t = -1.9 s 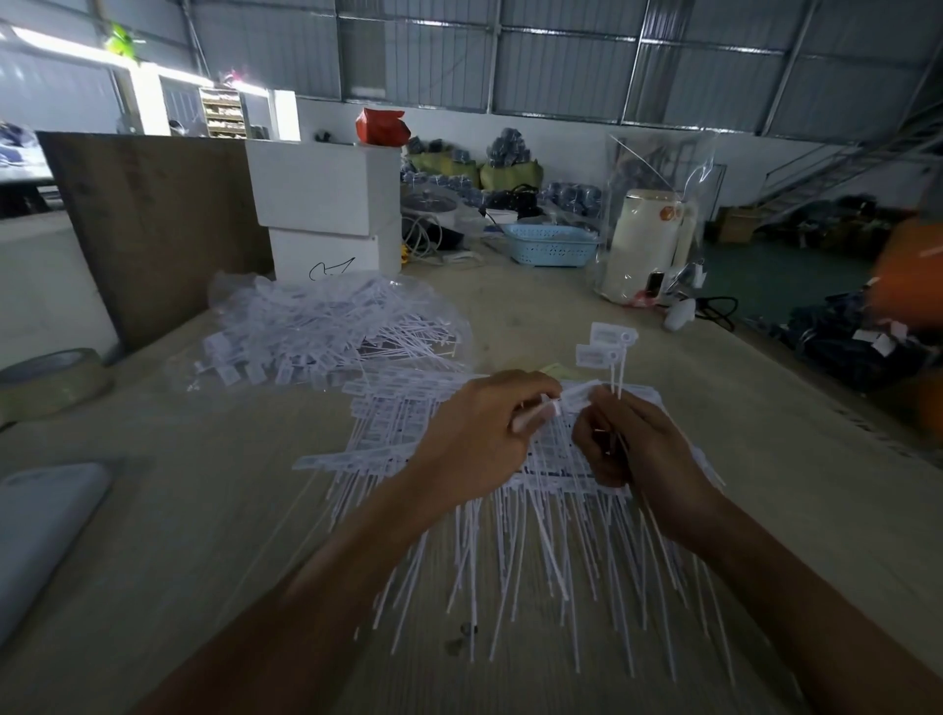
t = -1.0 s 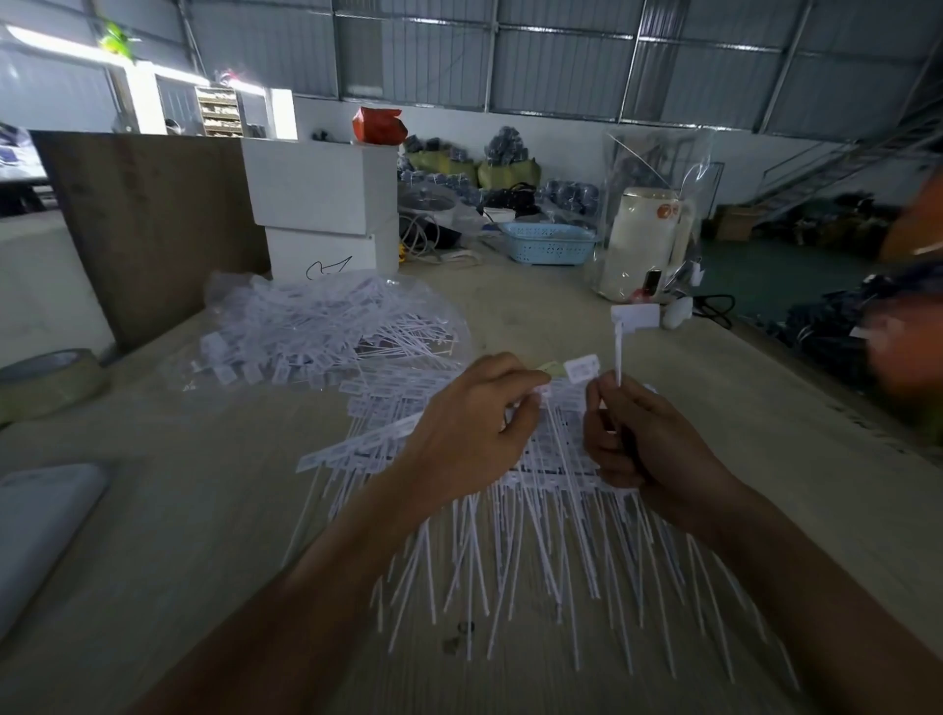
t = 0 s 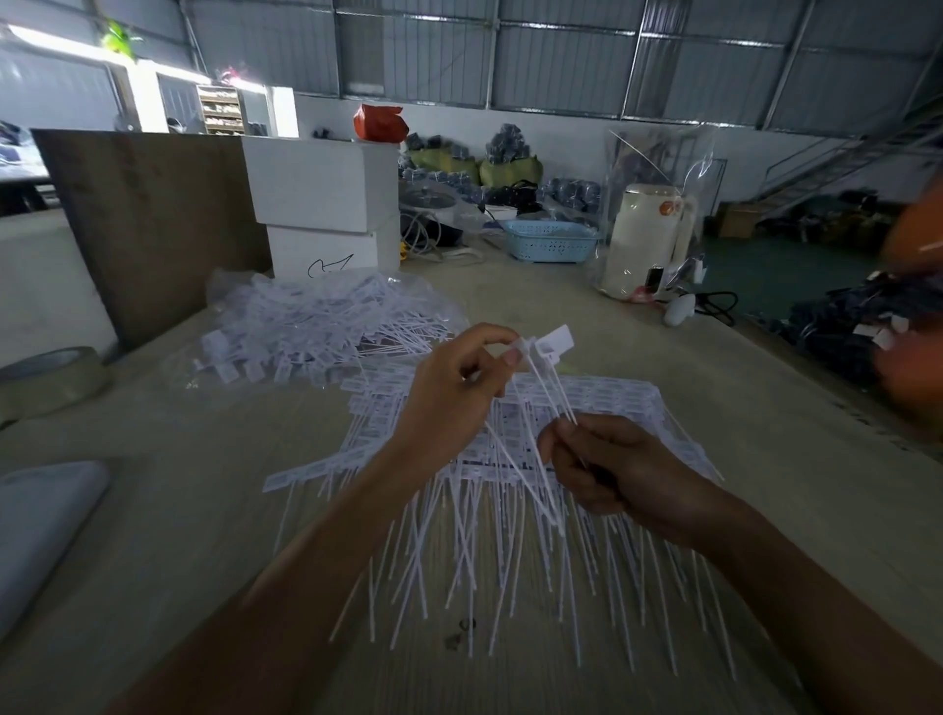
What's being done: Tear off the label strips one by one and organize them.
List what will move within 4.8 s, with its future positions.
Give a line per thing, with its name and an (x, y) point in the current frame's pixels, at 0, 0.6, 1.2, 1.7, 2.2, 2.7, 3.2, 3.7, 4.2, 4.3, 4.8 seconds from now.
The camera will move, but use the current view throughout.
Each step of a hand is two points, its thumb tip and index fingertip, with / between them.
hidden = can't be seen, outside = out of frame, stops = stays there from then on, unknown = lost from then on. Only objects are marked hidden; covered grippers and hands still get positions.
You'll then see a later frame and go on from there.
bunch of white label ties: (548, 369) (589, 344) (557, 369) (566, 363) (603, 357) (603, 339) (597, 335) (679, 319) (612, 335) (615, 338) (596, 339)
strip of joined white label ties: (390, 447) (392, 447) (398, 452) (407, 447) (444, 434) (452, 432) (453, 448) (410, 456) (390, 357) (369, 317) (466, 374)
left hand: (516, 347)/(524, 344) (524, 359)/(531, 346) (527, 355)/(541, 359) (542, 400)/(547, 375) (536, 428)/(544, 388) (538, 394)/(532, 400) (531, 393)/(529, 403) (515, 396)/(534, 393) (408, 299)/(429, 252) (377, 243)/(399, 203) (512, 357)/(550, 328)
right hand: (559, 419)/(540, 460) (589, 389)/(574, 423) (566, 417)/(539, 446) (556, 409)/(552, 444) (582, 400)/(580, 428) (576, 398)/(564, 423) (575, 394)/(565, 425) (644, 359)/(646, 389) (590, 391)/(567, 412) (587, 389)/(576, 418) (584, 390)/(553, 417)

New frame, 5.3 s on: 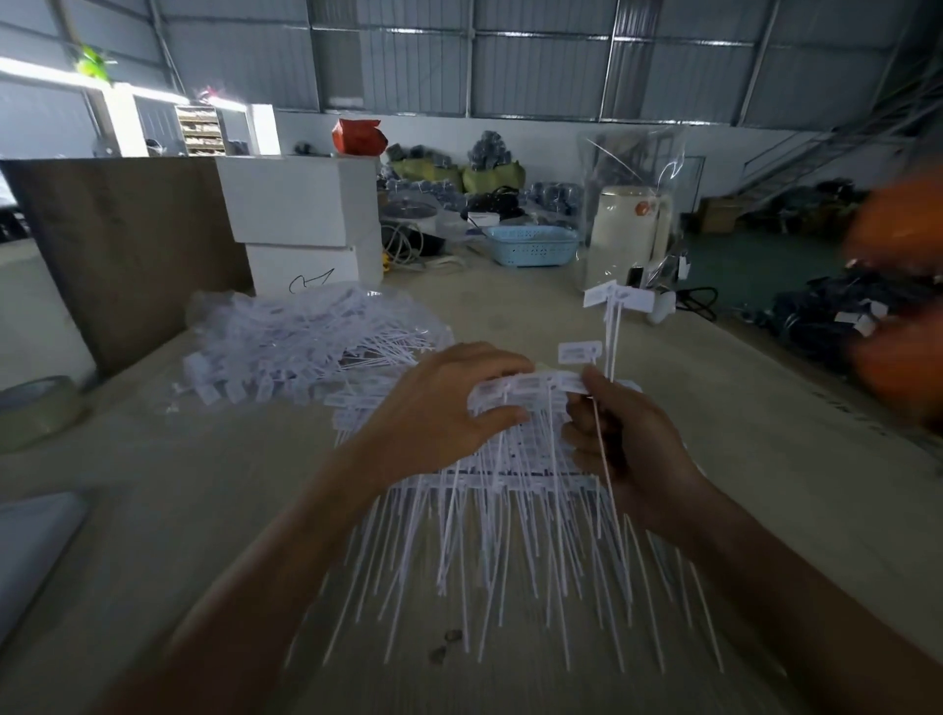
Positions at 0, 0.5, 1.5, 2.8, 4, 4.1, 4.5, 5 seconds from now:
bunch of white label ties: (611, 324) (599, 324) (652, 226) (592, 283) (588, 287) (582, 288) (550, 290) (574, 280)
strip of joined white label ties: (486, 395) (444, 374) (500, 298) (463, 378) (445, 360) (446, 361) (487, 371) (465, 382)
left hand: (526, 408)/(530, 370) (507, 389)/(507, 362) (554, 315)/(550, 282) (510, 356)/(518, 362) (522, 367)/(520, 332) (528, 369)/(521, 326) (540, 369)/(532, 354) (536, 361)/(521, 367)
right hand: (578, 372)/(598, 415) (568, 376)/(559, 409) (621, 302)/(626, 349) (559, 352)/(569, 398) (563, 338)/(569, 393) (561, 342)/(563, 395) (559, 345)/(566, 415) (556, 338)/(527, 344)

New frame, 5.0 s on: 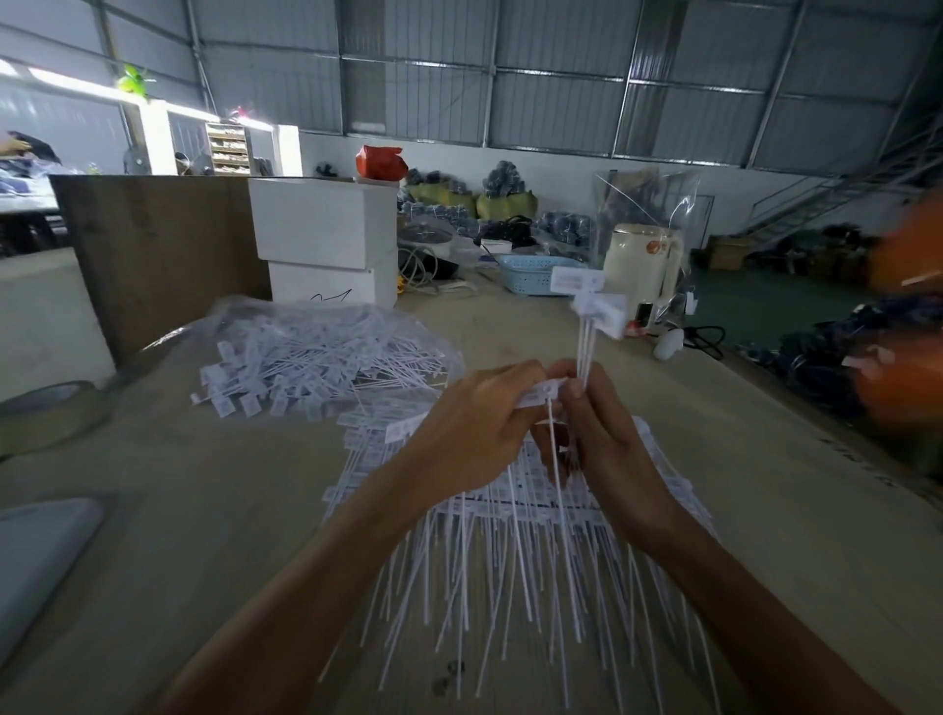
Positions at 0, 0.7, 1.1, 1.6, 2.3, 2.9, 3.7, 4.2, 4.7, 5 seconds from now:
bunch of white label ties: (589, 320) (552, 346) (558, 378) (566, 392) (609, 374) (607, 380) (601, 400) (591, 394) (664, 363) (670, 351)
strip of joined white label ties: (479, 411) (457, 370) (463, 383) (467, 387) (473, 397) (483, 387) (482, 401) (496, 401) (500, 423) (493, 381)
left hand: (549, 395)/(534, 400) (537, 351)/(514, 363) (542, 377)/(533, 371) (532, 401)/(547, 375) (534, 408)/(559, 364) (522, 397)/(521, 371) (523, 391)/(523, 401) (526, 388)/(527, 380) (534, 390)/(552, 401) (523, 377)/(533, 355)
right hand: (570, 374)/(541, 378) (553, 381)/(532, 375) (539, 408)/(529, 438) (550, 406)/(571, 446) (566, 379)/(566, 413) (578, 385)/(591, 428) (574, 402)/(563, 388) (574, 399)/(569, 426) (651, 375)/(626, 401) (645, 355)/(613, 386)

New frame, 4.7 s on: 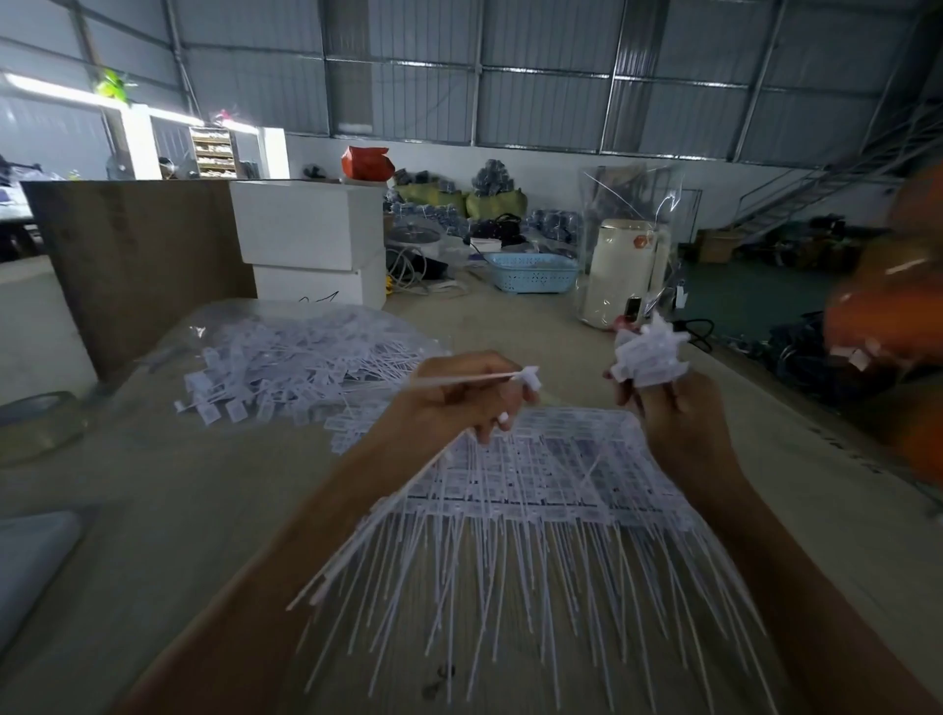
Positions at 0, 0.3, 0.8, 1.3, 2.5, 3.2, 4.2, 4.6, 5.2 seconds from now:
bunch of white label ties: (650, 355) (655, 343) (590, 376) (618, 357) (600, 376) (612, 368) (618, 381) (614, 384) (582, 397)
strip of joined white label ties: (486, 420) (479, 378) (477, 395) (496, 383) (480, 389) (511, 407) stops
left hand: (520, 386)/(538, 397) (509, 374)/(519, 351) (535, 400)/(549, 355) (516, 377)/(525, 358) (500, 369)/(520, 333) (544, 409)/(554, 344) (523, 408)/(525, 388) (517, 403)/(531, 407) (523, 392)/(548, 381)
right hand: (638, 368)/(614, 395) (631, 348)/(599, 380) (552, 383)/(554, 431) (573, 378)/(575, 420) (588, 369)/(573, 415) (561, 385)/(553, 395) (567, 386)/(559, 426) (577, 404)/(559, 414) (549, 406)/(540, 411)

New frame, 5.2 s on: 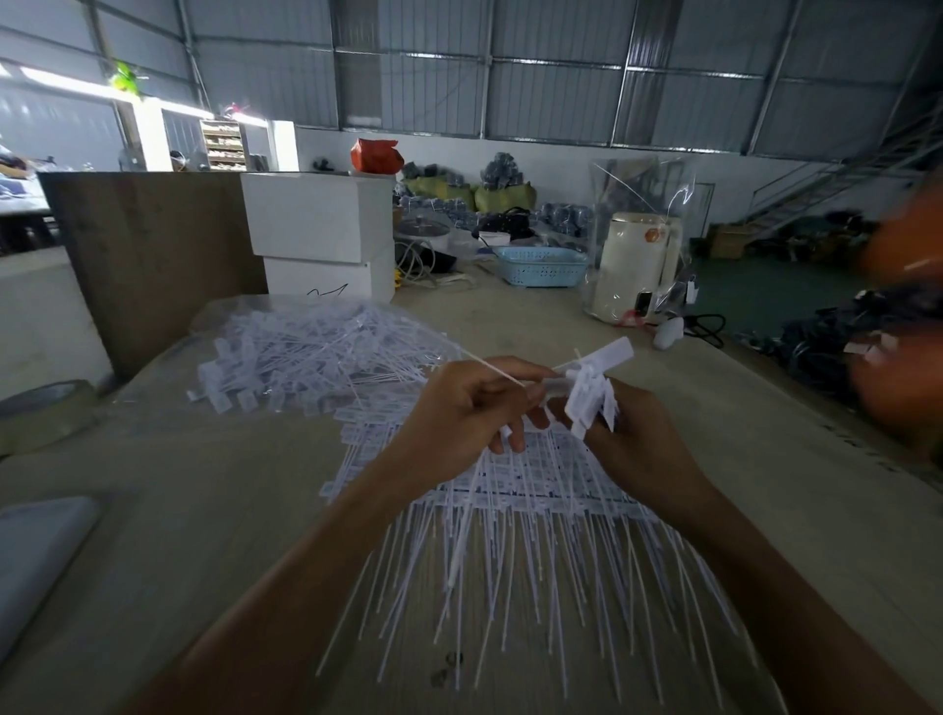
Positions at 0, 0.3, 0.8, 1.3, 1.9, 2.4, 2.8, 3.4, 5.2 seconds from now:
bunch of white label ties: (592, 391) (581, 403) (620, 371) (612, 369) (625, 367) (627, 371) (640, 359) (641, 359) (597, 409)
strip of joined white label ties: (516, 405) (512, 414) (503, 399) (522, 403) (536, 389) (528, 372) (544, 370) (501, 350) hidden
left hand: (533, 386)/(559, 375) (525, 386)/(556, 386) (508, 386)/(543, 341) (549, 405)/(555, 345) (518, 377)/(527, 403) (472, 341)/(500, 352) (547, 388)/(555, 353) (510, 346)/(531, 373) (634, 464)/(599, 324)
right hand: (559, 400)/(550, 405) (582, 419)/(565, 411) (609, 399)/(587, 416) (562, 385)/(563, 408) (577, 379)/(571, 417) (575, 379)/(584, 422) (592, 370)/(584, 409) (599, 357)/(600, 412) unknown

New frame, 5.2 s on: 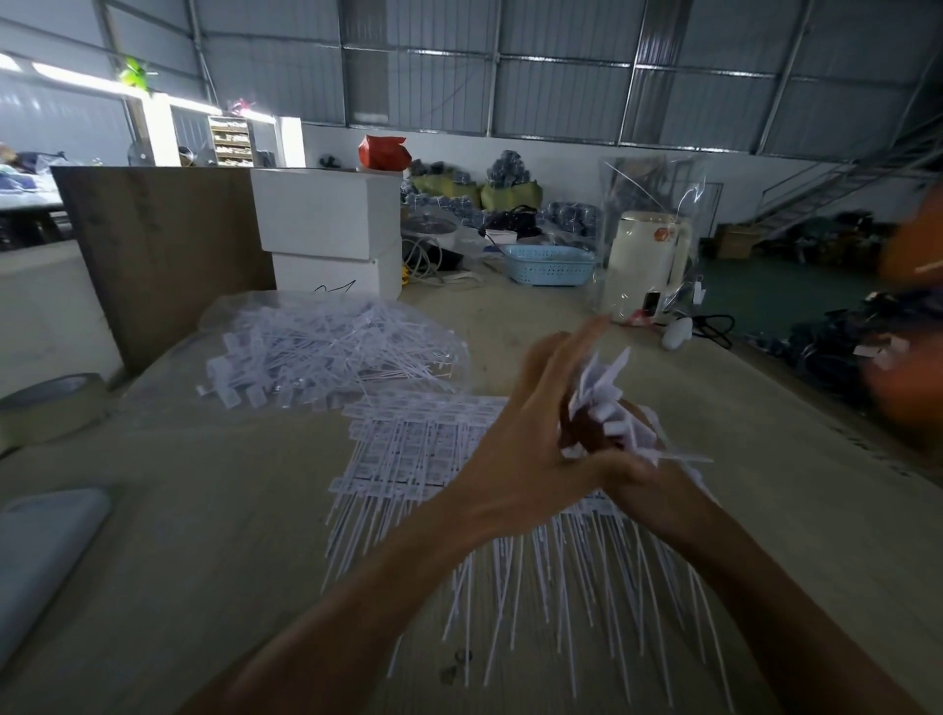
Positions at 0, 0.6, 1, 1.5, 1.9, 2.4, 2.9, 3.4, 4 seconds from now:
bunch of white label ties: (607, 408) (511, 362) (491, 351) (591, 314) (535, 361) (557, 339) (562, 305) (493, 306) (286, 392)
stack of white label tie sheets: (514, 486) (514, 486) (514, 486) (514, 486) (521, 487) (517, 474) (505, 463) (486, 483) (486, 483)
left hand: (644, 464)/(610, 323) (553, 353)/(551, 349) (533, 344)/(530, 349) (516, 424)/(497, 363) (524, 444)/(497, 394) (521, 438)/(487, 389) (525, 430)/(487, 360) (468, 376)/(476, 351) (300, 401)/(273, 389)

